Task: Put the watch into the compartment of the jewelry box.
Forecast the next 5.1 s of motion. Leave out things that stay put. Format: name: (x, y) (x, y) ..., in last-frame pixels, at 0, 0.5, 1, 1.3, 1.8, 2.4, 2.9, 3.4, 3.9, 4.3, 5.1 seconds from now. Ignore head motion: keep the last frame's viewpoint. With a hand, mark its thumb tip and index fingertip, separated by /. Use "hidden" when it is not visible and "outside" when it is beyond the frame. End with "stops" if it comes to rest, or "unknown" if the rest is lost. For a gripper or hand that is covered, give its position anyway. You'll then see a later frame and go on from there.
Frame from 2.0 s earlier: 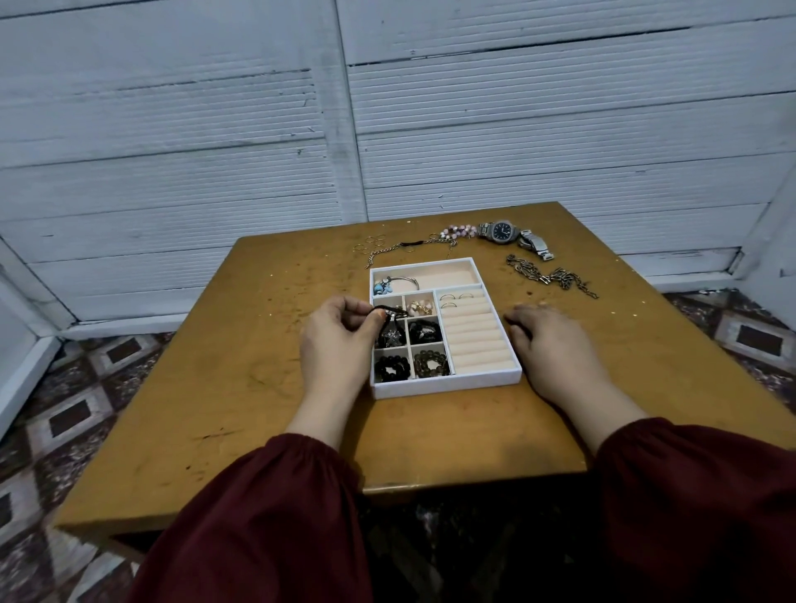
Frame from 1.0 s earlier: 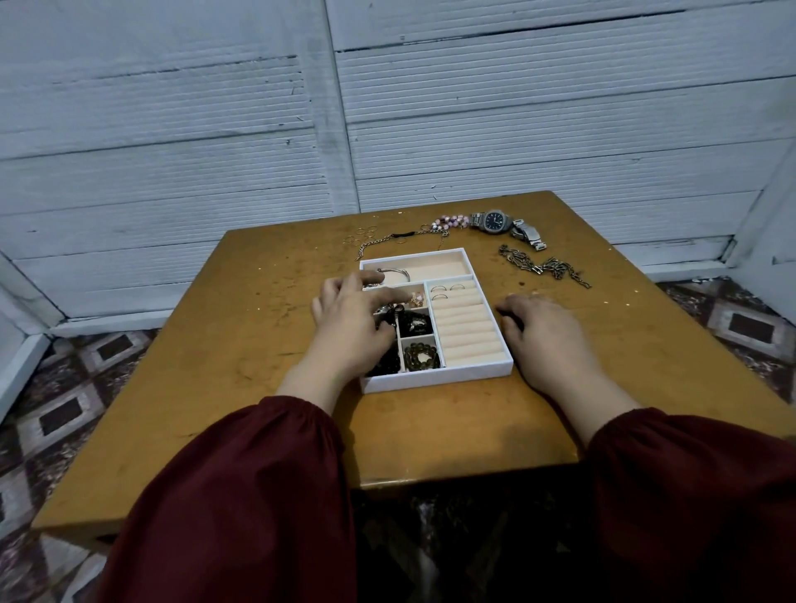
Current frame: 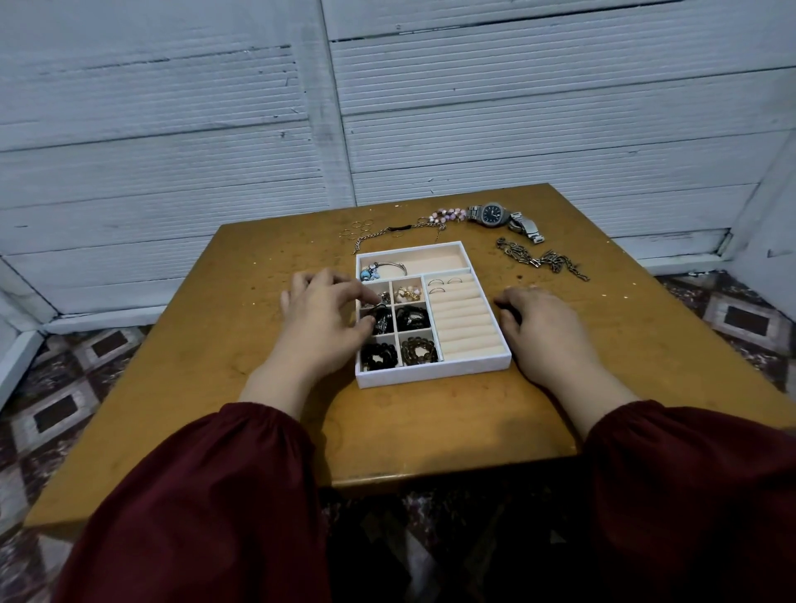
metal chain bracelet with dark plate: (398, 228) (398, 228) (398, 228) (398, 228) (398, 228) (398, 228) (398, 228) (398, 228) (395, 230) (407, 213) (426, 202)
left hand: (373, 312)/(380, 294) (386, 313)/(389, 302) (376, 307)/(372, 306) (379, 299)/(378, 297) (422, 283)/(428, 281) (363, 223)/(361, 201) (332, 221)/(333, 206) (333, 222)/(335, 208) (340, 223)/(344, 210) (371, 228)/(375, 225) (408, 232)/(409, 230)
right hand: (506, 310)/(496, 297) (507, 308)/(496, 296) (507, 310)/(496, 296) (507, 309)/(497, 295) (520, 292)/(507, 285) (421, 216)/(414, 207) (402, 210)/(393, 211) (402, 219)/(394, 216) (404, 217)/(408, 220) (409, 216)/(416, 224) (429, 197)/(427, 202)

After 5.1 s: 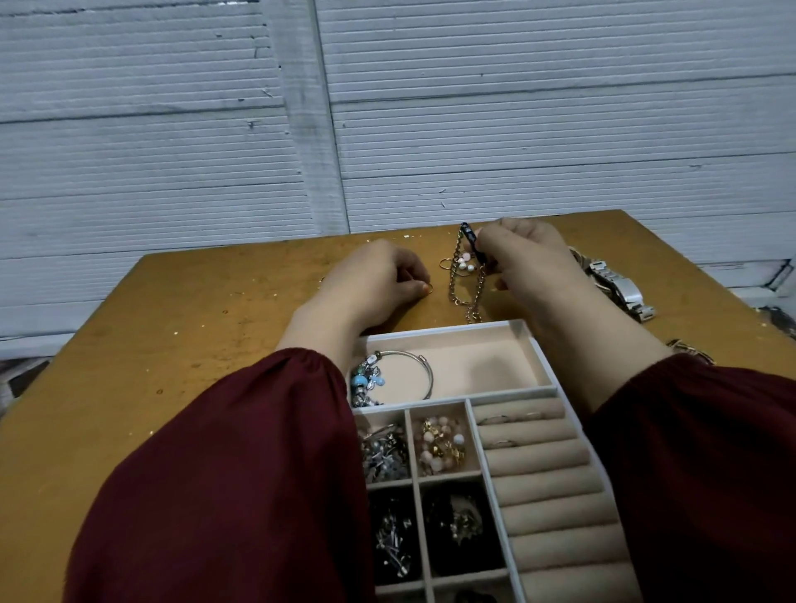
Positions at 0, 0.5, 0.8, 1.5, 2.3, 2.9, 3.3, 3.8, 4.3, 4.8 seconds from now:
metal chain bracelet with dark plate: (469, 251) (472, 255) (468, 262) (467, 264) (482, 248) (519, 526) hidden outside outside outside
thin gold ring: hidden hidden hidden hidden (346, 326) (293, 533) (280, 517) stops
left hand: (427, 285)/(430, 282) (432, 290)/(422, 288) (429, 290)/(419, 288) (409, 267)/(401, 273) (324, 313)/(337, 318) (258, 532)/(282, 536) (248, 512)/(264, 518) (240, 509)/(261, 512) (239, 508)/(260, 511) (244, 509)/(262, 523)
right hand: (471, 239)/(472, 250) (472, 243)/(466, 250) (466, 251)/(463, 258) (465, 254)/(460, 262) (493, 224)/(484, 247) (537, 442)/(514, 534) unknown

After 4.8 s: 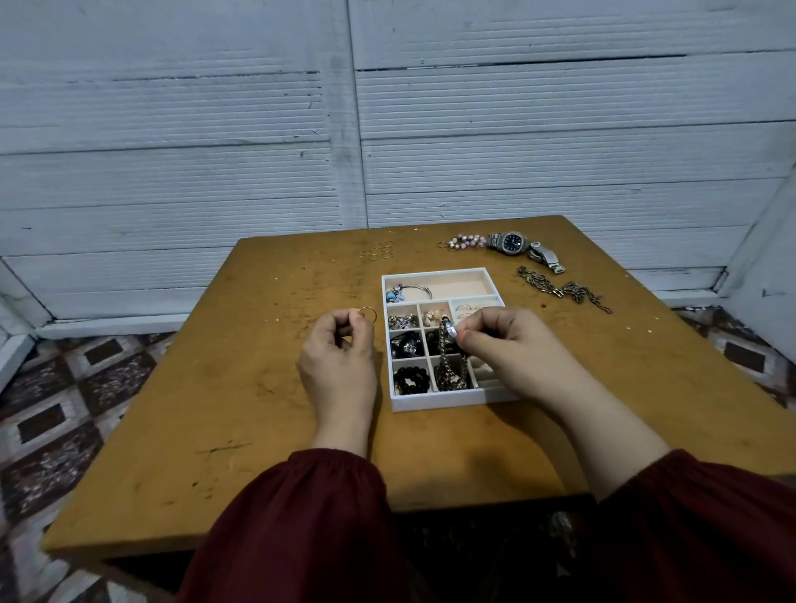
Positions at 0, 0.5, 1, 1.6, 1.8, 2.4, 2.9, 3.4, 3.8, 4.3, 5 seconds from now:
metal chain bracelet with dark plate: (449, 342) (449, 366) (446, 372) stops
thin gold ring: (367, 315) (368, 315) (370, 315) (376, 315) (393, 317) (475, 301) (488, 305) (486, 311) (488, 312) (487, 313) (497, 311)
left hand: (352, 314)/(361, 316) (356, 313)/(363, 317) (355, 313)/(364, 316) (364, 311)/(372, 317) (380, 311)/(390, 319) (470, 285)/(468, 295) (492, 286)/(483, 290) (497, 294)/(484, 293) (501, 295)/(488, 291) (502, 299)/(489, 292) (471, 265)/(472, 274)
right hand: (451, 333)/(452, 342) (457, 359)/(461, 370) (455, 363)/(460, 371) (478, 327)/(473, 335) (505, 317)/(496, 322) (539, 338)/(532, 309) stops

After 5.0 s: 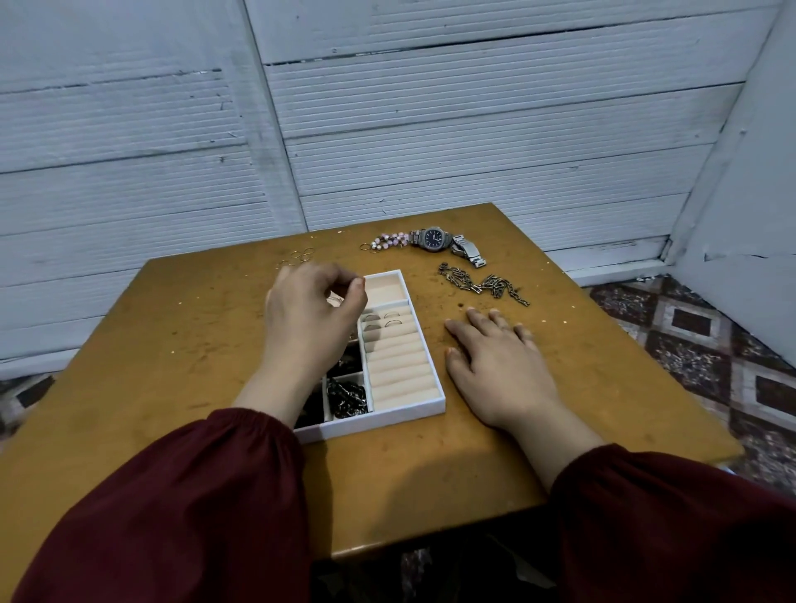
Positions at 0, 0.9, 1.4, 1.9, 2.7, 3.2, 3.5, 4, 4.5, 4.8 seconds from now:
thin gold ring: hidden hidden hidden hidden hidden hidden hidden (279, 255) (336, 279) (368, 306)
thin gold ring: hidden hidden (301, 263) (301, 264) (300, 265) (301, 264) (302, 263) (318, 258) (385, 272) (400, 305)
left hand: (358, 276)/(361, 285) (252, 271)/(256, 257) (271, 255)/(274, 245) (286, 260)/(290, 255) (282, 259)/(284, 260) (286, 260)/(290, 258) (283, 254)/(285, 256) (263, 240)/(269, 245) (324, 263)/(333, 262) (359, 285)/(365, 291)
right hand: (446, 342)/(444, 311) (314, 264)/(317, 257) (307, 262)/(297, 256) (301, 257)/(296, 251) (302, 267)/(297, 262) (304, 262)/(297, 260) (302, 261)/(298, 259) (327, 251)/(315, 253) (391, 272)/(383, 262) (404, 304)/(400, 295)

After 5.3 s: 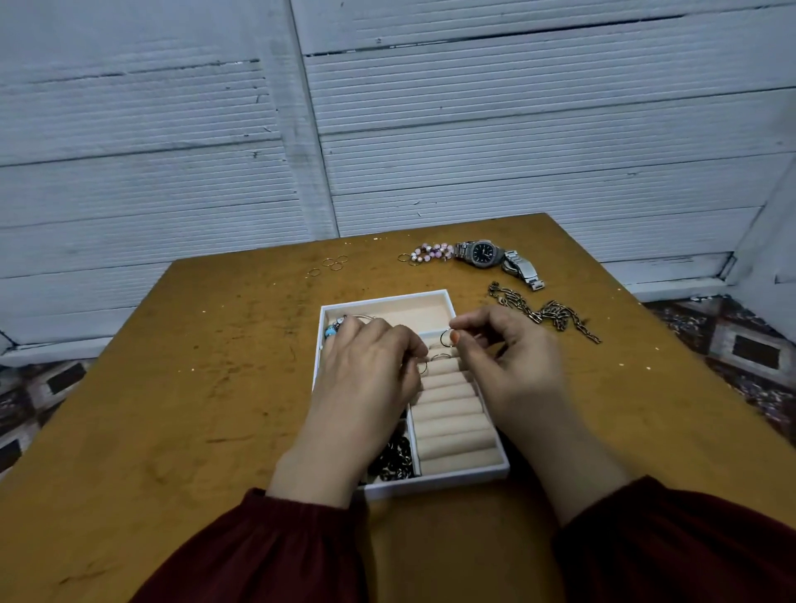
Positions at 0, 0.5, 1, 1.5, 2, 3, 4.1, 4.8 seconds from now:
thin gold ring: (448, 338) (449, 339) (449, 339) (448, 341) (446, 355) (444, 368) (444, 368) (452, 366)
left hand: (415, 363)/(422, 355) (420, 363)/(426, 358) (417, 366)/(429, 363) (409, 350)/(419, 347) (298, 342)/(290, 319) (306, 348)/(297, 321) stops
right hand: (456, 332)/(449, 327) (456, 333)/(449, 326) (457, 333)/(448, 327) (457, 336)/(449, 330) (451, 347)/(445, 342) (442, 362)/(437, 363) (441, 355)/(444, 354) (442, 330)/(443, 330)

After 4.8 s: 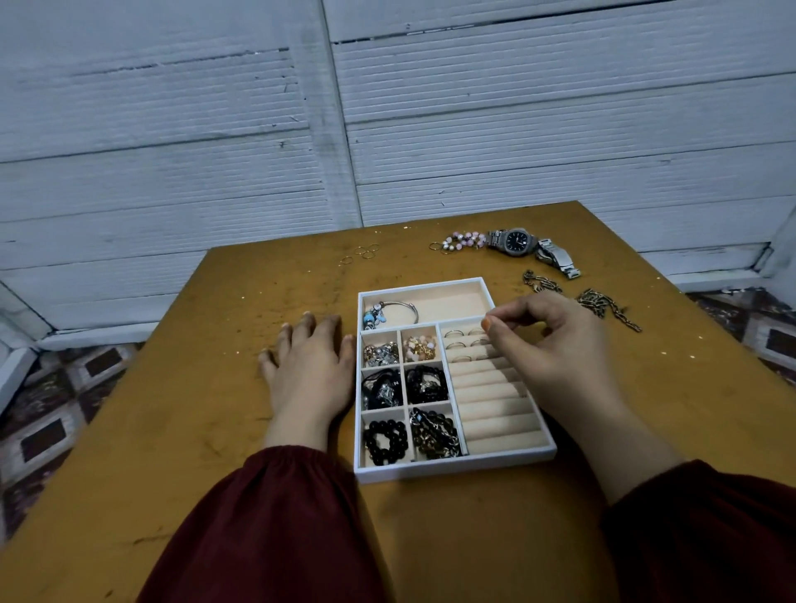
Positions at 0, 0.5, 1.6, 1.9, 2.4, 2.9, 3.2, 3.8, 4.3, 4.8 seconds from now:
thin gold ring: hidden hidden hidden hidden hidden (340, 250) (344, 251) (357, 253) (390, 295) (450, 347)
thin gold ring: hidden hidden (357, 251) (357, 251) (358, 250) (357, 250) (355, 249) (398, 242) (487, 278) (518, 328)
left hand: (345, 332)/(334, 311) (335, 299)/(332, 286) (349, 254)/(344, 256) (351, 254)/(345, 257) (348, 246)/(341, 252) (327, 237)/(330, 248) (333, 239)/(335, 244) (348, 246)/(354, 246) (380, 290)/(389, 286) (439, 343)/(450, 334)
right hand: (487, 316)/(487, 316) (393, 263)/(395, 269) (360, 246)/(381, 242) (362, 248)/(377, 240) (352, 245)/(374, 233) (360, 241)/(372, 237) (361, 246)/(373, 251) (402, 240)/(408, 245) (490, 281)/(487, 288) (523, 330)/(522, 340)

